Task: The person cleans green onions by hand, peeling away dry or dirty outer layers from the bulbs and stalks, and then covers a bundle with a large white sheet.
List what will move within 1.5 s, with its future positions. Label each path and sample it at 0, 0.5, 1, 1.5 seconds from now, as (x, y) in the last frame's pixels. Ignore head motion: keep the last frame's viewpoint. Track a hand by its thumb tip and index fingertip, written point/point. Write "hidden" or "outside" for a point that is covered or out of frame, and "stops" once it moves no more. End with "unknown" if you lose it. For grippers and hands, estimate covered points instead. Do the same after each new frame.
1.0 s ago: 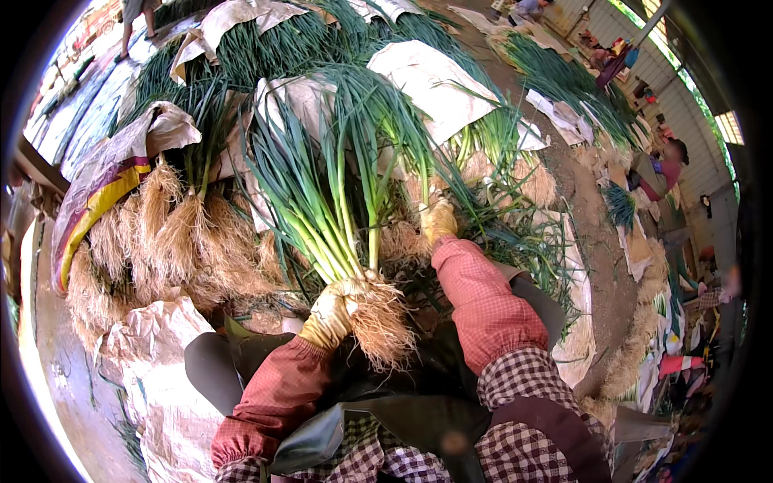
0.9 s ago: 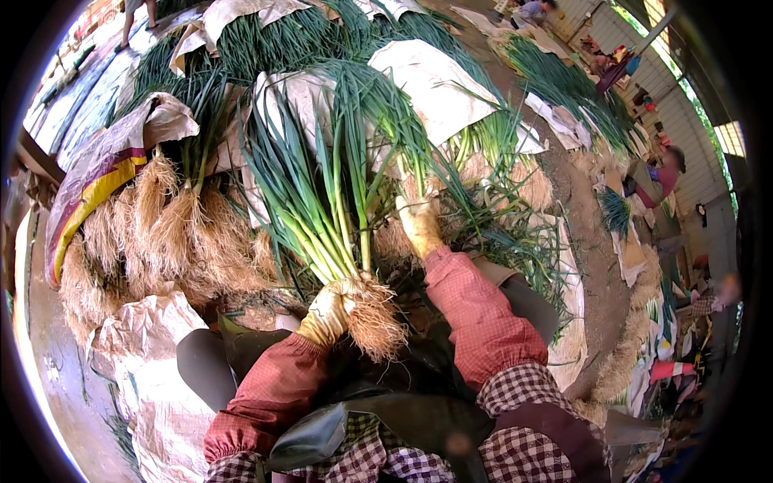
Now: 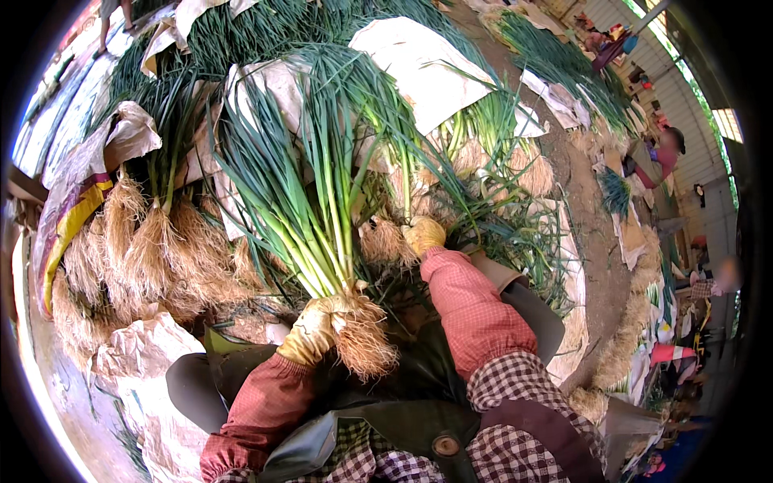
bunch of green onions: (308, 239) (324, 233) (310, 252) (313, 249)
single green onion: (402, 167) (404, 197) (371, 211) hidden
left hand: (354, 302)/(357, 282) (357, 301)/(374, 278) (342, 323)/(363, 297) (340, 318)/(351, 294)
right hand: (401, 227)/(413, 228) (443, 254)/(442, 257) (381, 222)/(361, 234) (329, 282)/(323, 286)

